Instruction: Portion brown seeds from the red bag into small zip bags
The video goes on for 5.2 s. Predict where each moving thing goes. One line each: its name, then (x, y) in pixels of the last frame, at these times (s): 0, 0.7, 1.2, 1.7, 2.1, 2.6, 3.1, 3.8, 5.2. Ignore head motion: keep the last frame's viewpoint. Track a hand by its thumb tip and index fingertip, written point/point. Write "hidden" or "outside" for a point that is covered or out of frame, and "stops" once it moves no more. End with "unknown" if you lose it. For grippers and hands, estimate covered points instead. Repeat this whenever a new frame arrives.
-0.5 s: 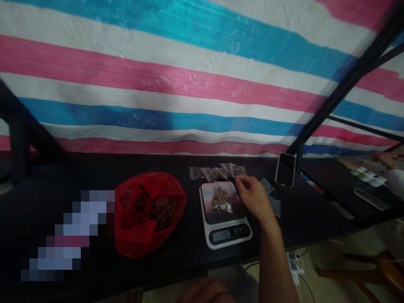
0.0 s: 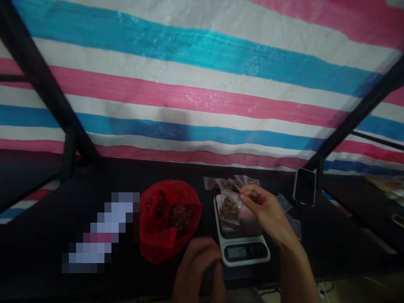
small zip bag of brown seeds: (230, 208) (197, 214) (200, 216) (219, 210) (253, 184) (264, 190) stops
left hand: (215, 265)/(225, 257) (190, 204)/(195, 206) (194, 206)/(198, 206) (202, 216)/(205, 205) (208, 261)/(224, 260) (82, 264)/(83, 242) (99, 256)/(97, 238) (98, 251)/(96, 238) (96, 251)/(99, 237)
right hand: (238, 193)/(240, 194) (205, 200)/(208, 194) (200, 201)/(203, 188) (226, 194)/(230, 183) (253, 177)/(255, 179) unknown

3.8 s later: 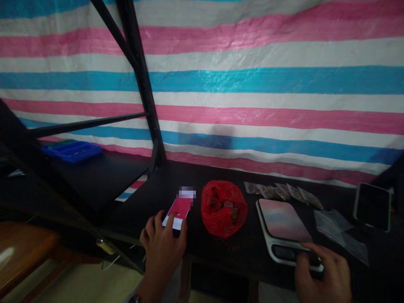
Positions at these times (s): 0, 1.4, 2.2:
right hand: (303, 249)/(300, 244) (275, 236)/(268, 227) (279, 236)/(275, 230)

